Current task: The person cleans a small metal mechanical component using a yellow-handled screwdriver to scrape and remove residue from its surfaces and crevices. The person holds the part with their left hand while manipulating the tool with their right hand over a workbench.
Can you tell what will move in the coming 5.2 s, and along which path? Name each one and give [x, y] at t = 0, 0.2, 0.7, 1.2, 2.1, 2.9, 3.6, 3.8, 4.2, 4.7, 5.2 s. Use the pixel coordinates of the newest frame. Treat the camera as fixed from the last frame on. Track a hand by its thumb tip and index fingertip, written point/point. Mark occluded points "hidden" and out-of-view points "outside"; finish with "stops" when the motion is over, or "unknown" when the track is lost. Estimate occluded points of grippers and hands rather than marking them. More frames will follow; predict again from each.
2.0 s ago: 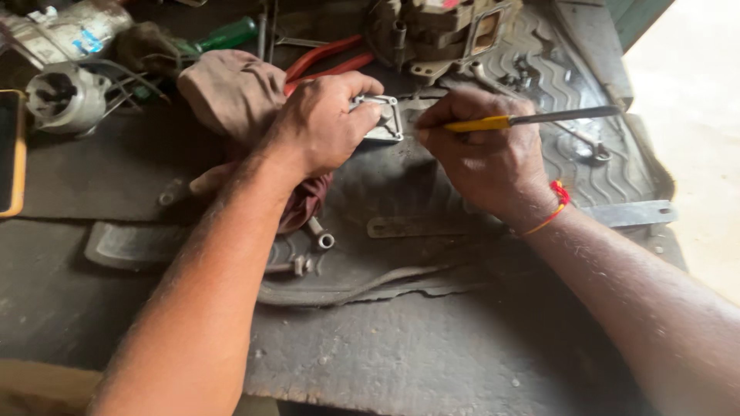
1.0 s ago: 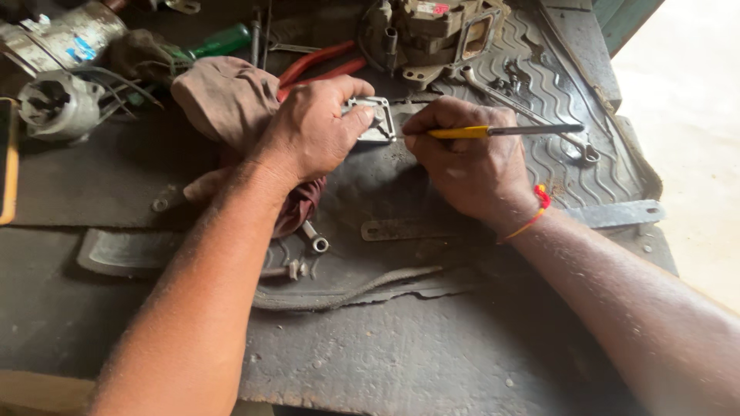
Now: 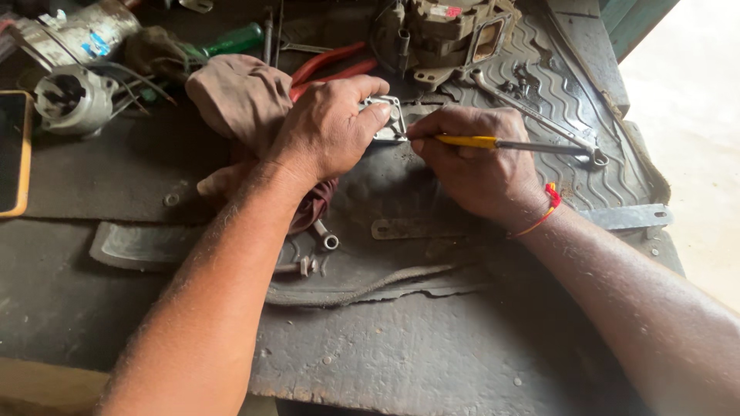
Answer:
yellow-handled screwdriver: [484, 142] [480, 147] [506, 123] [499, 124] [507, 118] [509, 108] [514, 103] [513, 107] [543, 77] [500, 146] [502, 127]
small silver metal component: [385, 118] [383, 118] [389, 117] [392, 115] [397, 114] [399, 112] [403, 114] [403, 113] [409, 112] [402, 109] [402, 108]
left hand: [387, 108]/[382, 89] [384, 106]/[381, 88] [387, 105]/[382, 83] [389, 101]/[386, 78] [389, 108]/[387, 78] [393, 110]/[398, 73] [393, 117]/[403, 82] [394, 114]/[404, 79] [398, 115]/[406, 79] [391, 118]/[384, 86] [394, 125]/[383, 98]
right hand: [415, 142]/[414, 131] [409, 141]/[404, 125] [426, 134]/[422, 125] [412, 127]/[408, 119] [418, 125]/[411, 120] [420, 127]/[414, 119] [429, 123]/[424, 117] [422, 122]/[422, 119] [466, 101]/[462, 103] [432, 166]/[423, 151] [427, 142]/[430, 130]

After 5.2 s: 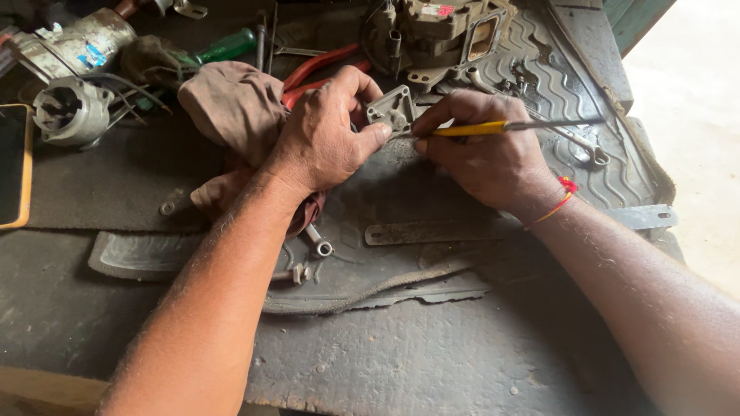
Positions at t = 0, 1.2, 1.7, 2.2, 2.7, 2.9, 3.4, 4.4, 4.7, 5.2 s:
yellow-handled screwdriver: [493, 127] [476, 127] [475, 124] [477, 124] [506, 99] [520, 96] [539, 93] [578, 52] [574, 49] [592, 51]
small silver metal component: [391, 112] [382, 115] [379, 118] [381, 118] [375, 116] stops
dirty reddish cloth rag: [244, 135] [244, 135] [244, 135] [244, 135] [244, 135] [244, 135] [265, 170] [256, 131] [272, 154] [283, 160]
left hand: [385, 129]/[373, 102] [387, 131]/[375, 98] [387, 134]/[378, 106] [386, 135]/[377, 104] [377, 116]/[367, 83] [351, 112]/[321, 66] [286, 96]/[273, 103] [204, 20]/[206, 35] [392, 111]/[390, 115] [367, 172]/[374, 171]
right hand: [418, 145]/[421, 132] [406, 142]/[410, 133] [403, 142]/[409, 132] [407, 139]/[416, 129] [428, 122]/[436, 119] [436, 117]/[443, 114] [451, 104]/[458, 104] [492, 83]/[496, 76] [489, 89]/[491, 83] [507, 80]/[509, 77]

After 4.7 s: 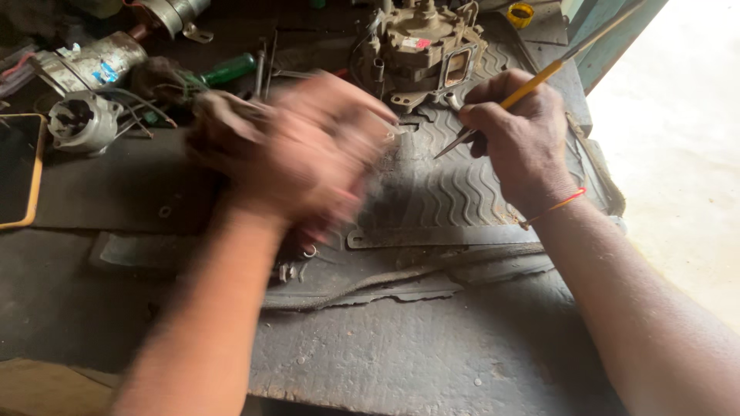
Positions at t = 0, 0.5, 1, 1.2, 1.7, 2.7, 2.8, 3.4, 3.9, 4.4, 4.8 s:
yellow-handled screwdriver: [543, 74] [560, 77] [520, 88] [505, 98] [520, 98] [488, 105] [499, 93] [519, 89] [499, 117] [469, 130] [475, 122]
small silver metal component: [362, 132] [362, 132] [362, 132] [355, 130] [381, 165] [369, 156] [369, 156] stops
dirty reddish cloth rag: [272, 156] [284, 166] [235, 170] stops
left hand: [380, 125]/[378, 129] [361, 181]/[369, 180] [352, 142]/[341, 102] [361, 152]/[352, 102] [383, 199]/[382, 139] [377, 185]/[380, 137] [370, 179]/[377, 137] [370, 152]/[370, 141] [366, 147]/[367, 140] stops
right hand: [471, 108]/[473, 102] [487, 101]/[489, 98] [444, 113]/[451, 112] [434, 124]/[443, 123] [433, 121]/[444, 117] [412, 125]/[427, 129] [420, 114]/[437, 129] [441, 104]/[439, 114] [416, 148]/[429, 135] [404, 155]/[411, 144] [401, 152]/[411, 142]

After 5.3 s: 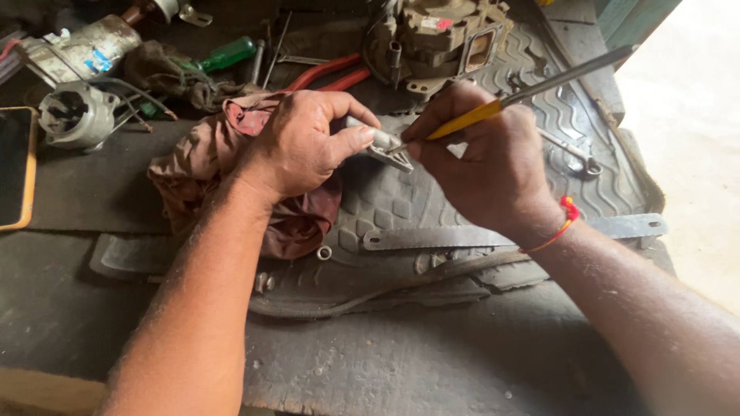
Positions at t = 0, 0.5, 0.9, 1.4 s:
yellow-handled screwdriver: [487, 110] [480, 114] [501, 114] [502, 119]

